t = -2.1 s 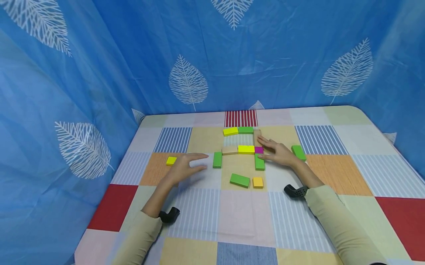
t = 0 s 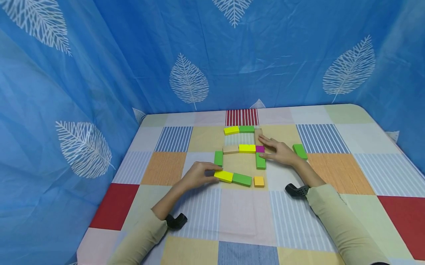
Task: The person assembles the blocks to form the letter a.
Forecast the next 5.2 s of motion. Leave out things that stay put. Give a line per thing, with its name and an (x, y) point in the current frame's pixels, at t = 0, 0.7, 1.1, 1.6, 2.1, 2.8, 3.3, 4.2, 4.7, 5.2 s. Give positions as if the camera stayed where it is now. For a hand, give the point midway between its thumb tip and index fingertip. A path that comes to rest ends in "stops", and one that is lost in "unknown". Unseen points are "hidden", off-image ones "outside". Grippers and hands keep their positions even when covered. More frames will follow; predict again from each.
green rectangular block: (242, 180) (253, 180) (242, 179) stops
yellow rectangular block: (224, 176) (233, 177) (233, 177) (233, 177) (233, 177) (233, 177) (233, 177) (228, 174) stops
left hand: (222, 175) (231, 172) (217, 150) unknown

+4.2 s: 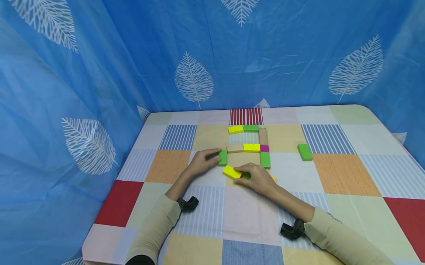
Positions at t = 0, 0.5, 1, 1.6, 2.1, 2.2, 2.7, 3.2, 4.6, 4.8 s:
right hand: (235, 176) (235, 176) (235, 176) (234, 176) (234, 177) (234, 177) (234, 177) (241, 174) (251, 178) (251, 178)

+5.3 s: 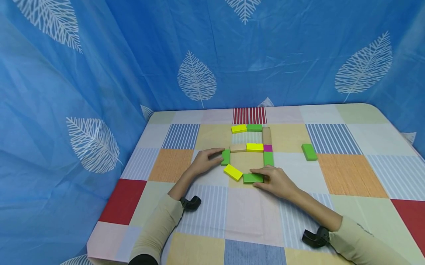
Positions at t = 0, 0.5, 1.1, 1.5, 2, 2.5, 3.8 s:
small orange square block: hidden (274, 180) (271, 175) (268, 173) stops
green rectangular block: (309, 152) (309, 152) (309, 152) (309, 152) (309, 152) (309, 152) (300, 155)
right hand: (253, 179) (269, 177) (276, 177) (272, 176) (272, 175) (272, 175) (304, 156)

